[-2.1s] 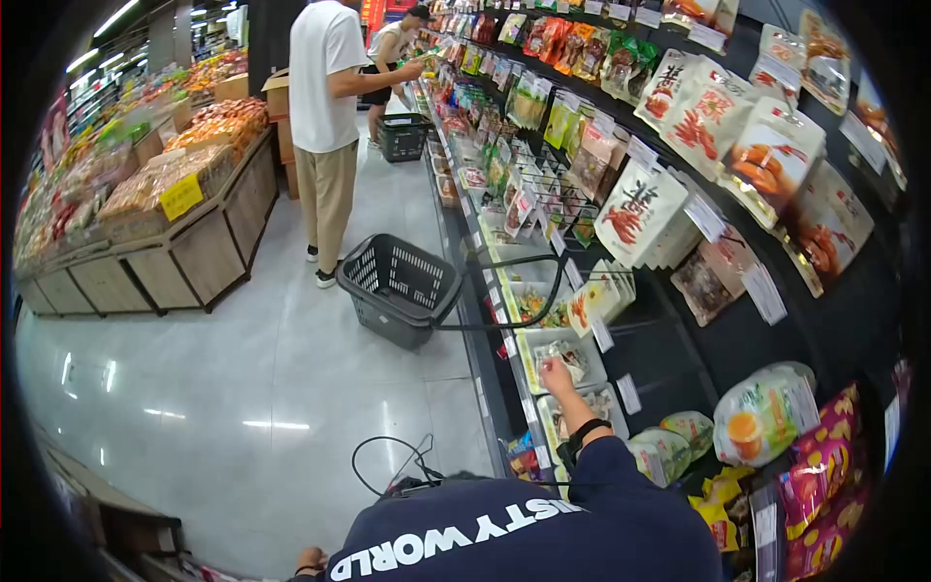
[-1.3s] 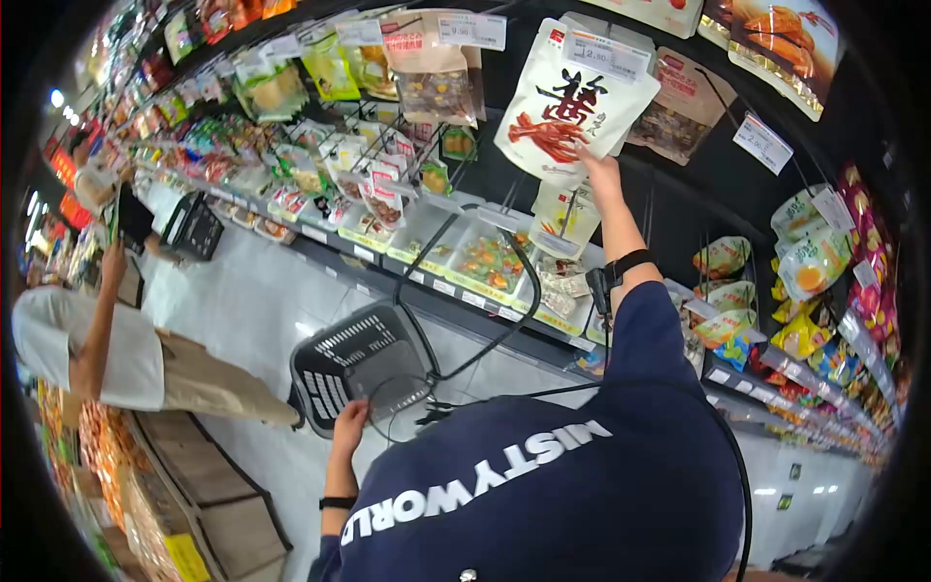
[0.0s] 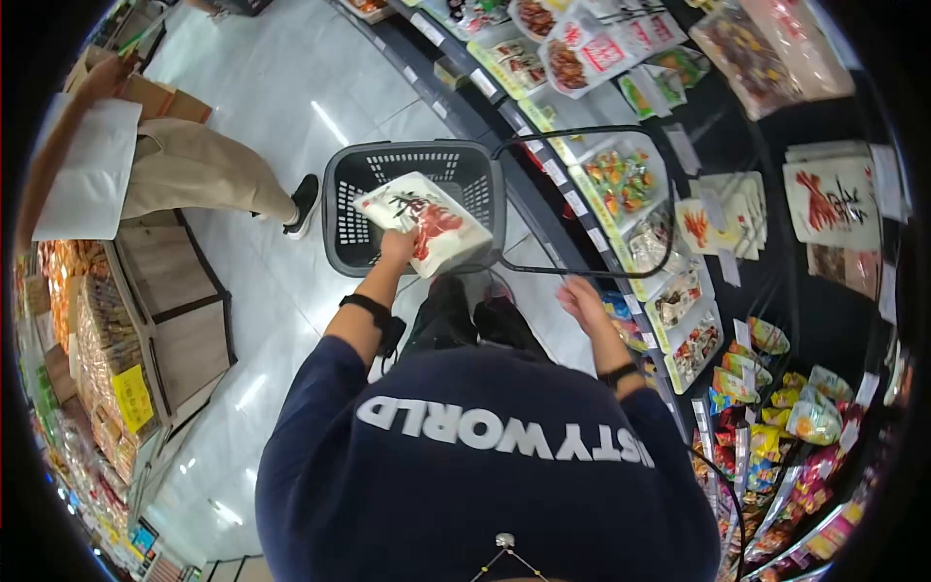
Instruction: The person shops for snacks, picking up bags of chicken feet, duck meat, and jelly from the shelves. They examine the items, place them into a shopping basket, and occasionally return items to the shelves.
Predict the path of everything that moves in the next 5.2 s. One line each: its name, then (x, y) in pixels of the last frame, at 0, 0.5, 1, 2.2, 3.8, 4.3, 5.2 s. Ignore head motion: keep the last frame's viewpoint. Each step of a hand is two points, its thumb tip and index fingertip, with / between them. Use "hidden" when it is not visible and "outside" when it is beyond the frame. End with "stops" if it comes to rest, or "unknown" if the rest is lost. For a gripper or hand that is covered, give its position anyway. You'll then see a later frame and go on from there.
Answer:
white pouch of red chicken feet with black calligraphy: (423, 223) (445, 220) (410, 212) stops
white and gold pouch of orange roasted meat: hidden hidden hidden hidden hidden (530, 245) (440, 210)
left hand: (419, 232)/(406, 239) (444, 217)/(432, 219) (420, 242)/(415, 237) (798, 318)/(798, 313) unknown
right hand: (570, 283)/(568, 279) (584, 396)/(586, 392) (573, 391)/(572, 387) (832, 285)/(833, 283) unknown

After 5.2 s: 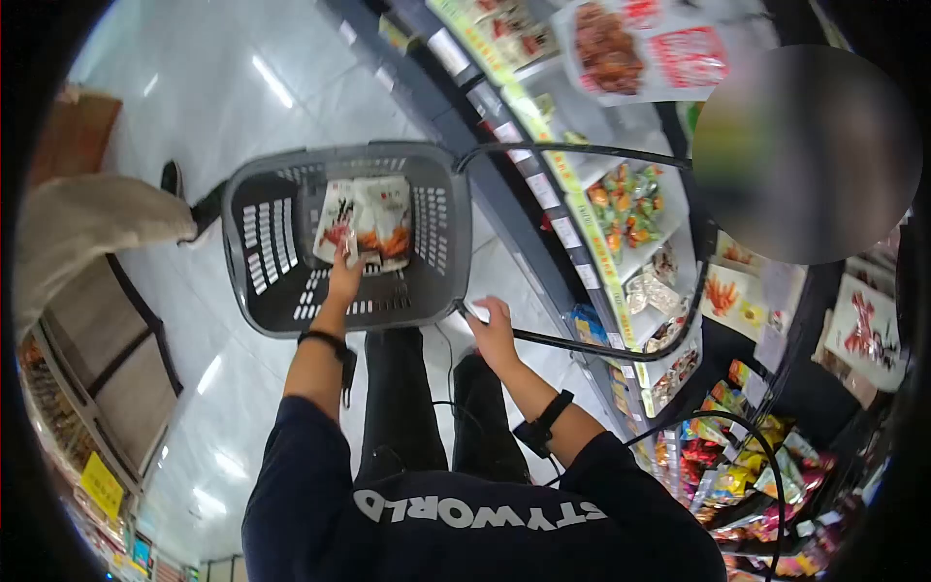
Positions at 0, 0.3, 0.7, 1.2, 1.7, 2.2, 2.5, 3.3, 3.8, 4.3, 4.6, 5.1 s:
green and white pouch of pickled pork skin: hidden hidden hidden hidden hidden hidden hidden hidden outside outside (195, 579) hidden
left hand: (362, 257)/(342, 246) (348, 296)/(331, 276) (549, 447)/(538, 443) (530, 460)/(525, 457) (467, 503)/(463, 493) (456, 483)/(455, 474) (429, 512)/(426, 501) outside/(220, 576) outside outside unknown
right hand: (469, 317)/(478, 304) (577, 392)/(583, 378) (651, 443)/(644, 443) (636, 443)/(631, 445) (641, 433)/(632, 437) (657, 454)/(652, 462) (630, 454)/(630, 461) (563, 467)/(566, 473) outside (451, 581)/(437, 564) (299, 532)/(301, 498) unknown

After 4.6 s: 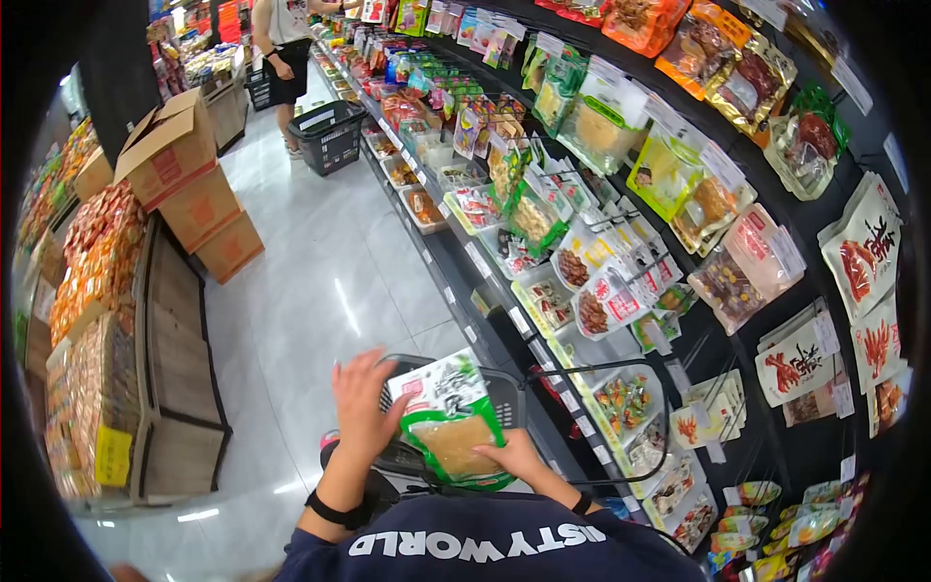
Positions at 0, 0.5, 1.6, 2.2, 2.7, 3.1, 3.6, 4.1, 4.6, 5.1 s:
green and white pouch of pickled pork skin: (449, 419) (251, 293) (234, 183) (324, 117) (355, 99) (357, 119) (338, 109) (336, 104) (334, 120) (284, 157)
left hand: (405, 401)/(390, 365) (272, 333)/(281, 321) (242, 213)/(252, 209) (323, 152)/(332, 155) (344, 122)/(355, 121) (336, 110)/(344, 111) (320, 103)/(327, 106) (321, 103)/(328, 105) (326, 126)/(335, 132) (299, 199)/(299, 208)
right hand: (476, 451)/(479, 441) (288, 350)/(303, 335) (240, 227)/(257, 224) (332, 143)/(342, 149) (352, 124)/(360, 131) (347, 126)/(360, 127) (335, 119)/(347, 118) (339, 116)/(348, 116) (332, 143)/(343, 141) (302, 223)/(303, 228)

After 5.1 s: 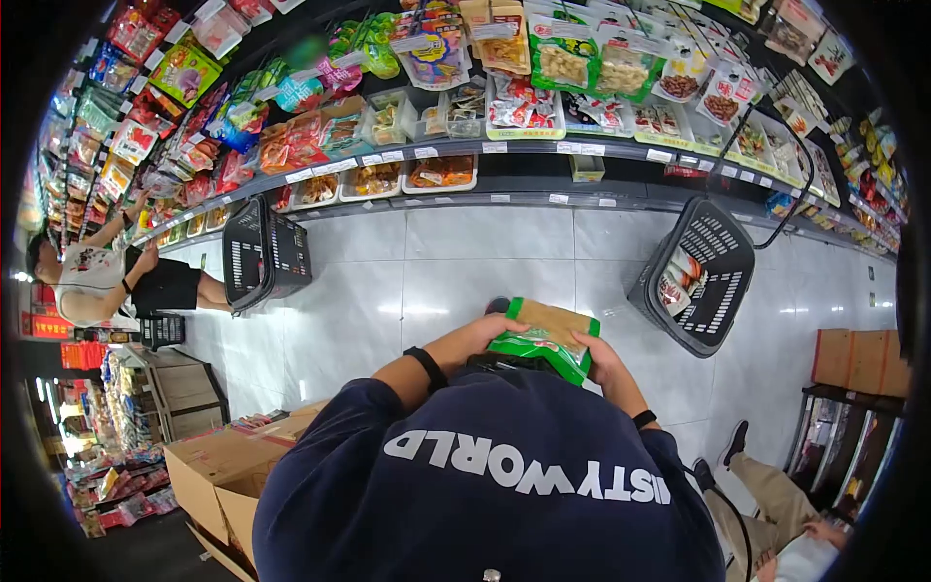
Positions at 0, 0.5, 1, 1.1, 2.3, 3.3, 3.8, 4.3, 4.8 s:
green and white pouch of pickled pork skin: (547, 335) (577, 348) (613, 316) (617, 314) (670, 246) (668, 287) (621, 284) (434, 286) (358, 276)
left hand: (528, 325)/(535, 329) (553, 348)/(560, 347) (576, 344)/(583, 329) (580, 344)/(587, 329) (627, 251)/(633, 223) (635, 255)/(642, 251) (583, 276)/(572, 283) (406, 304)/(411, 289) (307, 271)/(314, 261)
right hand: (574, 331)/(562, 331) (603, 347)/(591, 343) (637, 337)/(629, 323) (641, 336)/(635, 320) (704, 276)/(697, 251) (719, 303)/(707, 288) (666, 289)/(667, 279) (480, 266)/(476, 258) (397, 266)/(396, 260)

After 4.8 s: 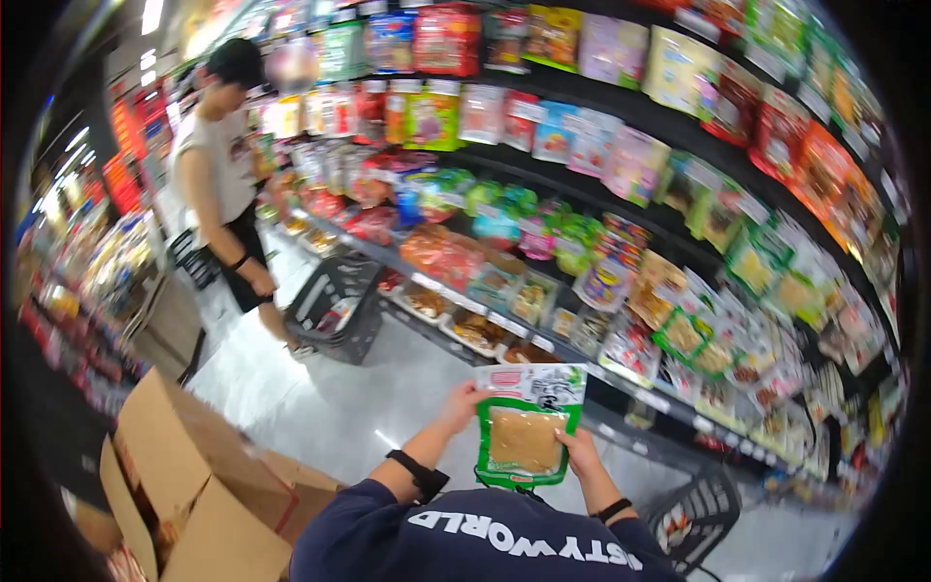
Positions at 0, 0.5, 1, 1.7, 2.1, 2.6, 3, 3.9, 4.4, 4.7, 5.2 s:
green and white pouch of pickled pork skin: (527, 423) (664, 474) (706, 459) (692, 252) (688, 314) (717, 364) (746, 392) (742, 289) (715, 277) (741, 286) (789, 322)
left hand: (493, 395)/(497, 390) (643, 448)/(646, 445) (688, 438)/(688, 435) (668, 251)/(667, 253) (683, 293)/(684, 297) (724, 338)/(726, 332) (758, 367)/(757, 366) (723, 285)/(725, 276) (684, 260)/(683, 253) (715, 276)/(716, 270) (791, 306)/(793, 307)
right hand: (559, 433)/(555, 428) (667, 491)/(669, 482) (713, 469)/(713, 464) (698, 280)/(699, 277) (696, 335)/(698, 328) (722, 373)/(720, 374) (745, 405)/(744, 408) (746, 314)/(748, 309) (729, 294)/(729, 285) (725, 341)/(732, 334) (725, 410)/(736, 421)

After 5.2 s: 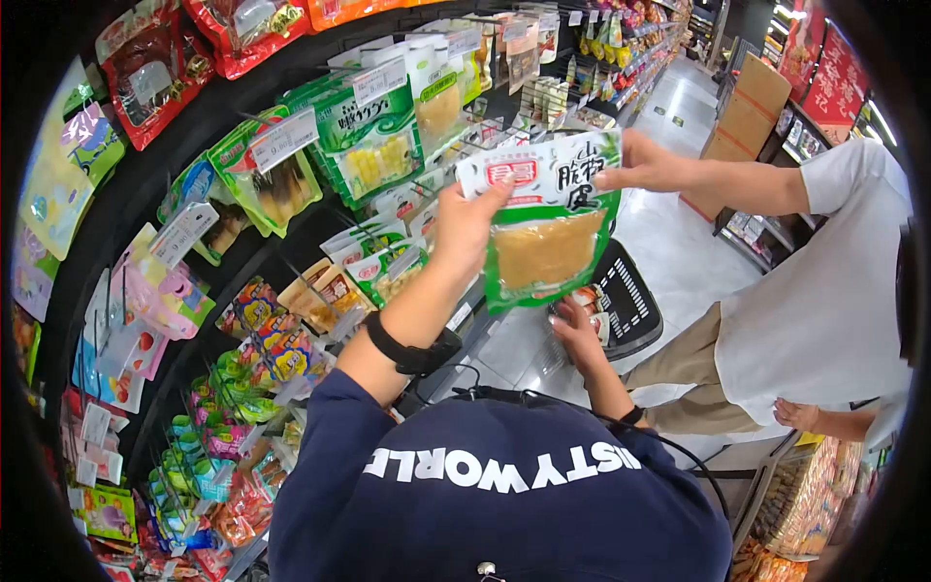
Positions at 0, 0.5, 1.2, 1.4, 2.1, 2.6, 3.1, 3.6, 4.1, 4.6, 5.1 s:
left hand: (509, 182)/(510, 173) (538, 235)/(542, 211) (407, 419)/(412, 416) (441, 430)/(445, 427) (505, 257)/(509, 259) (498, 217)/(500, 217) (530, 230)/(529, 230) (561, 200)/(561, 203) (562, 165)/(562, 170) (559, 166)/(559, 171) (591, 168)/(590, 173)
right hand: (554, 324)/(568, 298) (570, 353)/(565, 355) (538, 365)/(551, 376) (577, 371)/(588, 382) (579, 256)/(579, 263) (554, 179)/(559, 183) (577, 174)/(575, 178) (587, 185)/(585, 186) (575, 159)/(585, 150) (558, 151)/(549, 162) (596, 143)/(600, 138)

